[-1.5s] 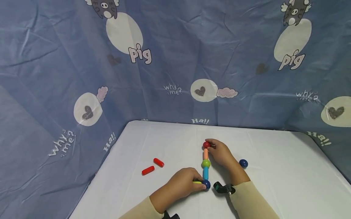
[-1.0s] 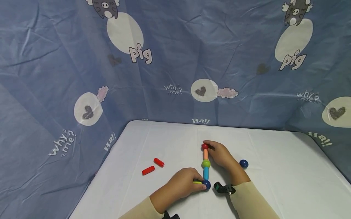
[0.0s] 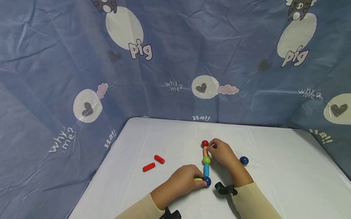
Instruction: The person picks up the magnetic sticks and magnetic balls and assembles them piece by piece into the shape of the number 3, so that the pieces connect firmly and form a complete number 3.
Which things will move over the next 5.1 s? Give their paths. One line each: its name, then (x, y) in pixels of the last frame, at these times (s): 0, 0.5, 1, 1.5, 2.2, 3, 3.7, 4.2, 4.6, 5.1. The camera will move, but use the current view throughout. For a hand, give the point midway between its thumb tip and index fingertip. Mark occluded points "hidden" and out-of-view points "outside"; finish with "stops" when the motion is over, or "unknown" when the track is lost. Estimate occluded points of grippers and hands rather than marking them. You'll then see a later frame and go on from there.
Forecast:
red magnetic stick: (159, 159) (159, 159) (159, 159) (159, 159) (158, 159) (164, 159) (185, 142) (197, 138) (198, 139) (197, 142)
left hand: (202, 183) (202, 183) (202, 183) (186, 181) (177, 184) (180, 182) stops
right hand: (204, 148) (202, 157) (202, 154) (180, 157) (158, 162) (165, 160) (185, 143) (196, 140) (197, 141) (196, 143)

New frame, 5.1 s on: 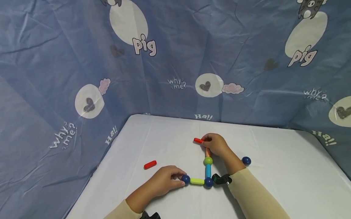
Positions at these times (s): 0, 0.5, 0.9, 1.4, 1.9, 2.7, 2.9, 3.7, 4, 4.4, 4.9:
dark blue magnetic ball: (247, 161) (247, 161) (247, 161) (247, 161) (247, 161) (248, 163) (248, 163) (244, 152) (239, 150) (233, 148) (214, 139)
right hand: (198, 142) (198, 143) (199, 143) (210, 143) (236, 146) (243, 161) (244, 161) (240, 152) (235, 149) (229, 146) (210, 138)

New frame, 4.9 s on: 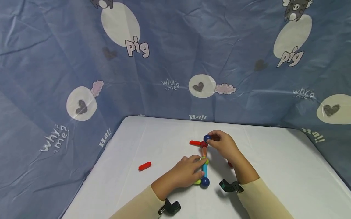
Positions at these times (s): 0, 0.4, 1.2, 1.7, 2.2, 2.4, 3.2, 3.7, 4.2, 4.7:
dark blue magnetic ball: (207, 139) (196, 137) (185, 141) stops
left hand: (203, 166) (196, 166) (191, 176) (191, 177) (191, 178) (191, 178) (189, 177) (169, 159) (144, 162) (141, 167)
right hand: (204, 138) (192, 136) (183, 142) (183, 141) (185, 143) (186, 143) (196, 145) (215, 153) (222, 158) (226, 160)

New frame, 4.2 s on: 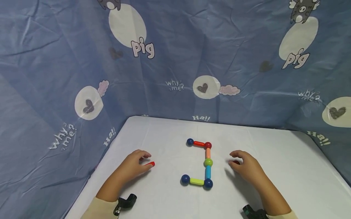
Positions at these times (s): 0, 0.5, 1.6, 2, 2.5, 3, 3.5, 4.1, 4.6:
red magnetic stick: (150, 164) (148, 165) (171, 159) (179, 157) (192, 159) (197, 160) stops
left hand: (148, 161) (145, 167) (167, 162) (176, 160) (188, 162) (193, 162) stops
right hand: (226, 159) (229, 161) (230, 156) (214, 159) (205, 163) stops

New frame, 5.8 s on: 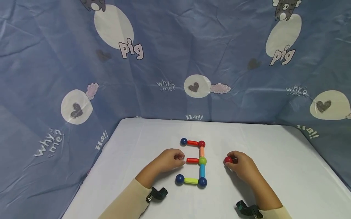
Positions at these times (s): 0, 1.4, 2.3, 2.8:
red magnetic ball: (228, 161) (203, 153) (180, 156) (181, 158)
left hand: (181, 161) (176, 179) stops
right hand: (223, 161) (199, 154) (176, 157) (176, 160)

